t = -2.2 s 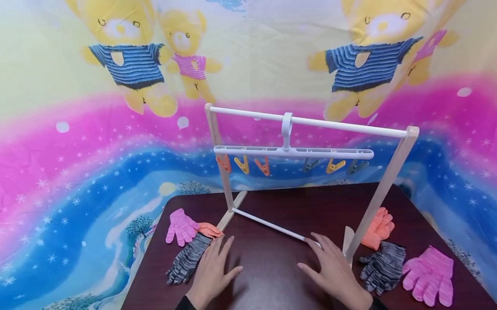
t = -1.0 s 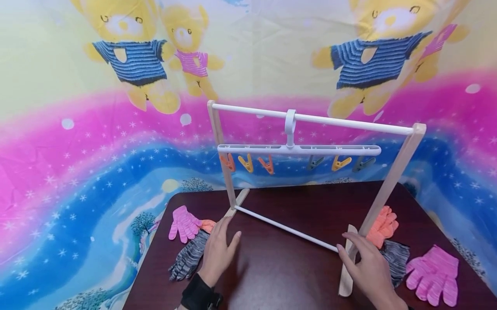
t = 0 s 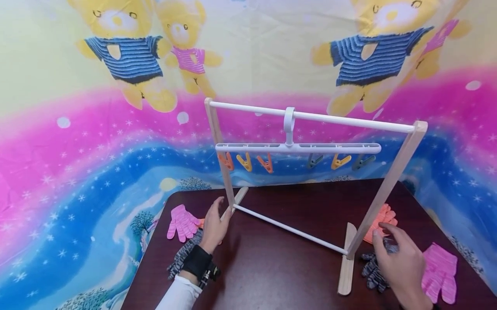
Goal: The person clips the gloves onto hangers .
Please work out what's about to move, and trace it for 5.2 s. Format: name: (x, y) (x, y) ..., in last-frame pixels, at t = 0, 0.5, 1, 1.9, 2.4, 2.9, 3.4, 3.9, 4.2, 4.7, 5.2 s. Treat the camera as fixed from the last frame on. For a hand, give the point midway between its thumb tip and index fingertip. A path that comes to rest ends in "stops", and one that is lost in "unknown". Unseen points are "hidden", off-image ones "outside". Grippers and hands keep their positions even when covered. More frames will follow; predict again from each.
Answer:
left hand: (229, 203) (224, 182) (224, 171) (231, 173) (231, 174) (230, 174) (231, 174) (231, 176) (229, 177) (227, 183) (225, 185)
right hand: (383, 229) (373, 221) (370, 219) (369, 224) (368, 223) (368, 221) (369, 215) (369, 212) (369, 210) (368, 208) (367, 203)

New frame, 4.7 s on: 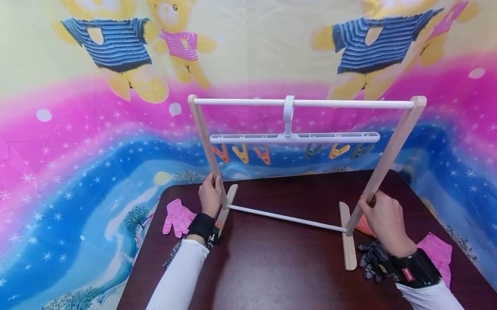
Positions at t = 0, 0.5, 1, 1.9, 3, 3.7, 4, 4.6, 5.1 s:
wooden rack with white rails: (297, 161) (294, 161) (292, 161) (287, 162) stops
left hand: (223, 177) (221, 180) (219, 184) (217, 190) stops
right hand: (368, 202) (367, 198) (366, 194) (363, 189) (360, 182) stops

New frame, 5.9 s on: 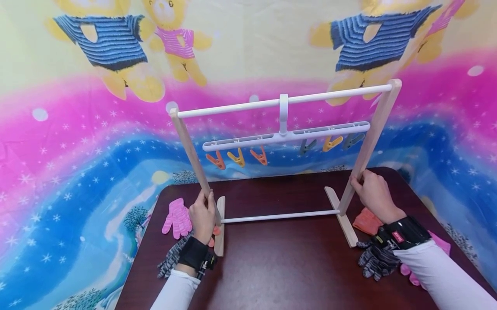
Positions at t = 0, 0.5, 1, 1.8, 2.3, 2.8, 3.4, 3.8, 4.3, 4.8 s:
left hand: (214, 192) (214, 193) (216, 196) (214, 199) (214, 204) (214, 213) (220, 225) (223, 230) (221, 237) (211, 241)
right hand: (358, 181) (358, 181) (359, 182) (356, 185) (357, 190) (358, 199) (340, 217) (332, 226) (317, 235) (299, 242)

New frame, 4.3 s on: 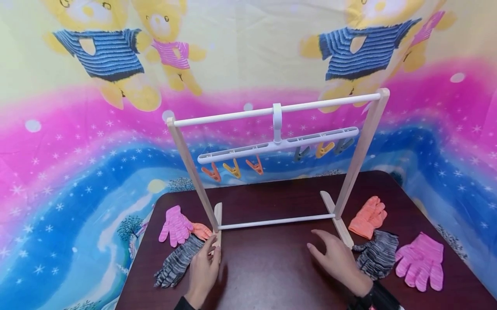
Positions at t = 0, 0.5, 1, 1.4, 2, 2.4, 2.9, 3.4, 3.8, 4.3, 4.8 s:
gray and black knit glove: (177, 262) (177, 262) (177, 262) (177, 262) (177, 262) (178, 259) (179, 256) (179, 255) (182, 253) (188, 247) (196, 244)
left hand: (218, 243) (208, 247) (196, 247) (187, 249) (186, 257) (187, 258) (180, 259) (177, 259) (181, 257) (189, 254) (195, 251)
right hand: (313, 238) (295, 246) (284, 252) (277, 258) (269, 265) (267, 266) (267, 266) (267, 264) (270, 263) (269, 262) (264, 254)

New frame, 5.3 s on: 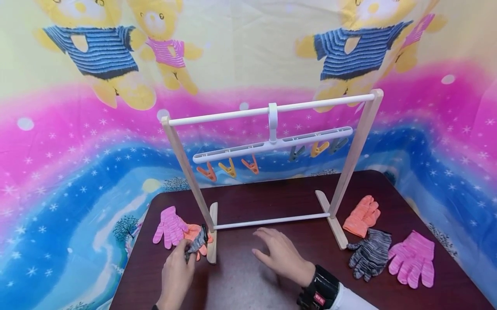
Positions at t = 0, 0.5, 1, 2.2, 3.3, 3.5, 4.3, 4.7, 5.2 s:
gray and black knit glove: (196, 245) (201, 245) (203, 246) (203, 244) (206, 240) (206, 238) (207, 233) (205, 229) (208, 228)
left hand: (195, 251) (203, 248) (206, 243) (205, 242) (207, 238) (207, 236) (208, 231) (207, 225) (210, 223)
right hand: (255, 243) (248, 239) (239, 230) (235, 226) (231, 215) (229, 211) (217, 191) (213, 182) (207, 174)

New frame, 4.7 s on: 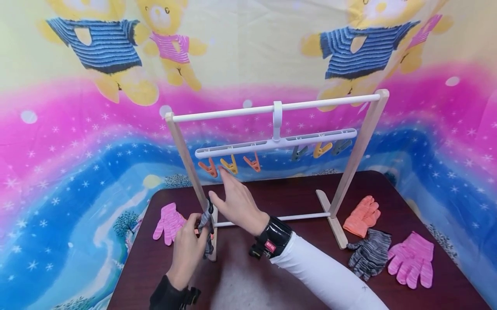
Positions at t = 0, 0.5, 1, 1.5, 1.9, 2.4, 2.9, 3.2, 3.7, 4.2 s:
gray and black knit glove: (207, 226) (210, 226) (210, 225) (212, 222) (211, 222) (211, 221) (213, 217) (214, 215) (215, 212) (216, 209)
left hand: (208, 223) (212, 220) (212, 220) (213, 219) (213, 219) (213, 219) (214, 217) (216, 214) (216, 211) (217, 208)
right hand: (216, 179) (210, 171) (208, 165) (206, 167) (210, 171) (214, 175) (216, 173) stops

